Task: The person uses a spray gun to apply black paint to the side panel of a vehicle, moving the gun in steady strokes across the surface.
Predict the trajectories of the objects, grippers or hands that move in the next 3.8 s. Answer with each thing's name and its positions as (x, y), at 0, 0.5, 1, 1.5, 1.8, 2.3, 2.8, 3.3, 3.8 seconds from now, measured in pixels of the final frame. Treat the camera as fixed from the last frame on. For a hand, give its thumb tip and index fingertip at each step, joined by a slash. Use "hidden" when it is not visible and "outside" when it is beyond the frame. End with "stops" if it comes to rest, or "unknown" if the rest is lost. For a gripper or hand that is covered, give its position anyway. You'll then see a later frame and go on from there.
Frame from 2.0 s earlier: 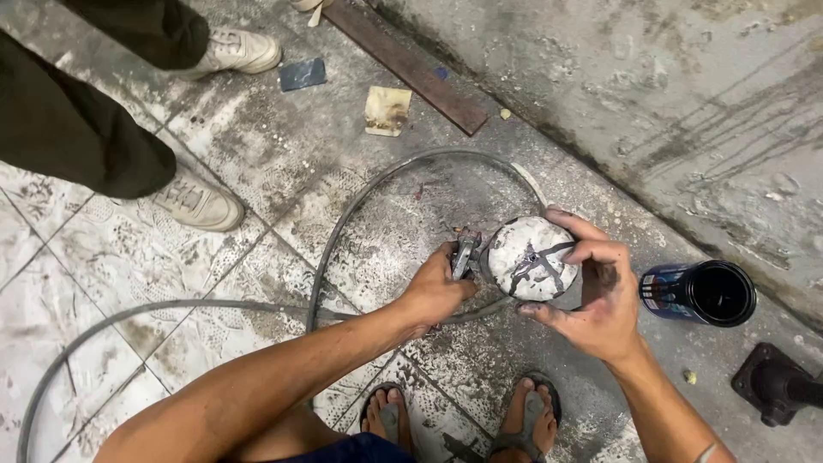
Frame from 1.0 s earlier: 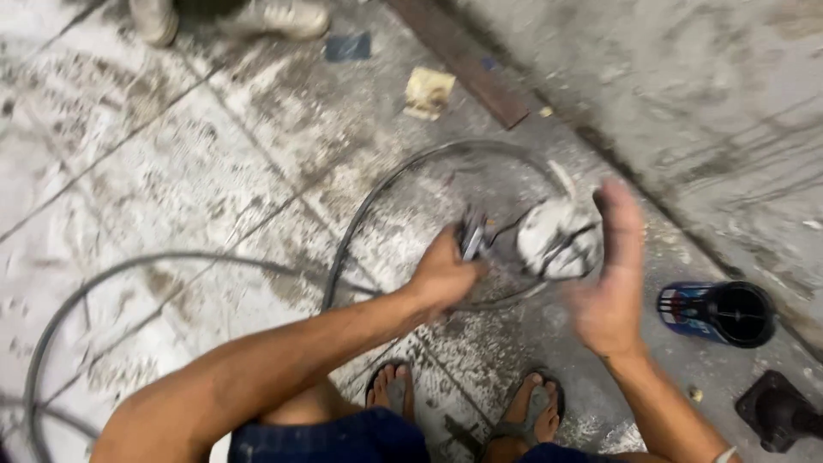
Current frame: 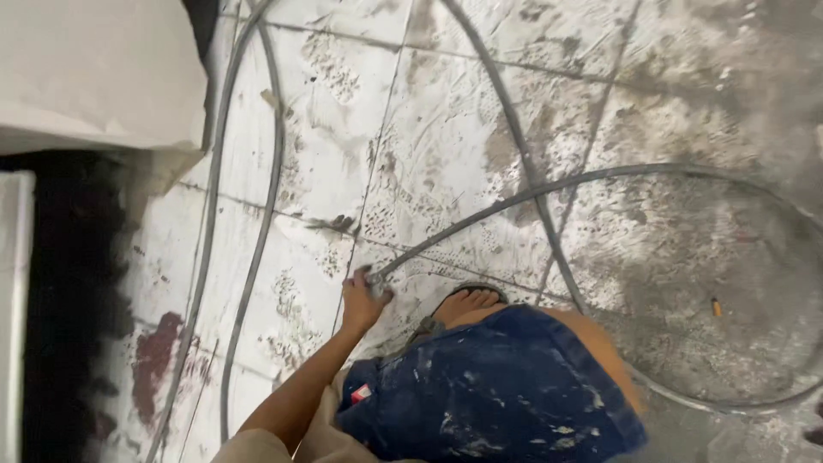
long gray air hose: (495, 84) outside hidden hidden hidden hidden hidden hidden hidden
left hand: (390, 289)/(368, 271) (335, 249)/(330, 240) unknown

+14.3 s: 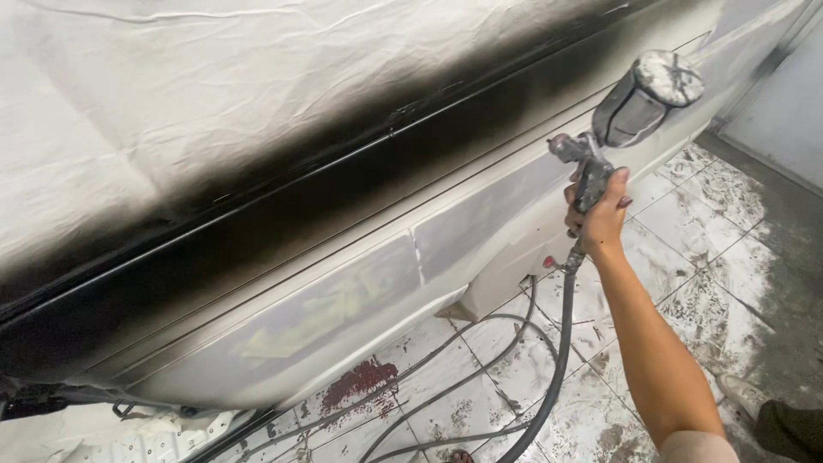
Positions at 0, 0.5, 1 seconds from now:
metal spray gun with paint cup: (595, 152) (646, 123) (469, 243)
long gray air hose: (556, 379) (571, 365) outside
right hand: (629, 168)/(572, 178) (673, 131)/(626, 155) (499, 259)/(458, 265)

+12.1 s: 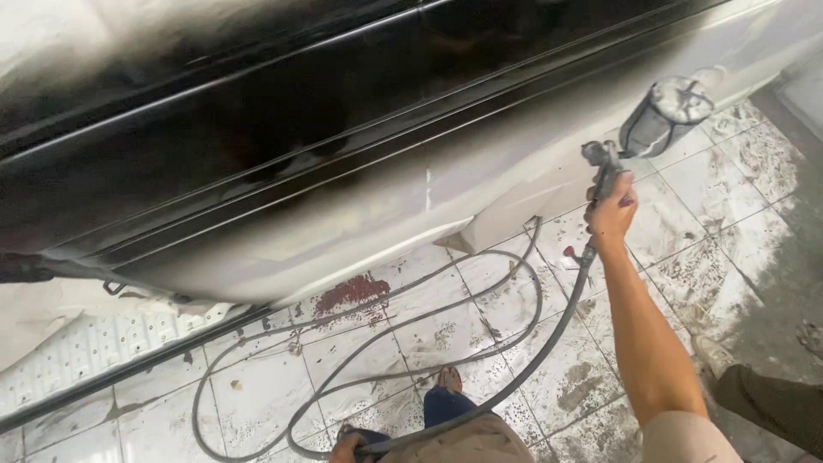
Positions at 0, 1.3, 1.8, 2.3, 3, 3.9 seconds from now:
metal spray gun with paint cup: (613, 157) (301, 289) (509, 208) (666, 132) (496, 207) (246, 304)
long gray air hose: (521, 379) outside (470, 397) (538, 354) (467, 391) outside
left hand: (371, 456)/(366, 450) outside unknown
right hand: (632, 170)/(593, 182) (319, 308)/(305, 324) (529, 222)/(489, 241) (688, 145)/(644, 158) (515, 221)/(486, 233) (245, 325)/(253, 335)

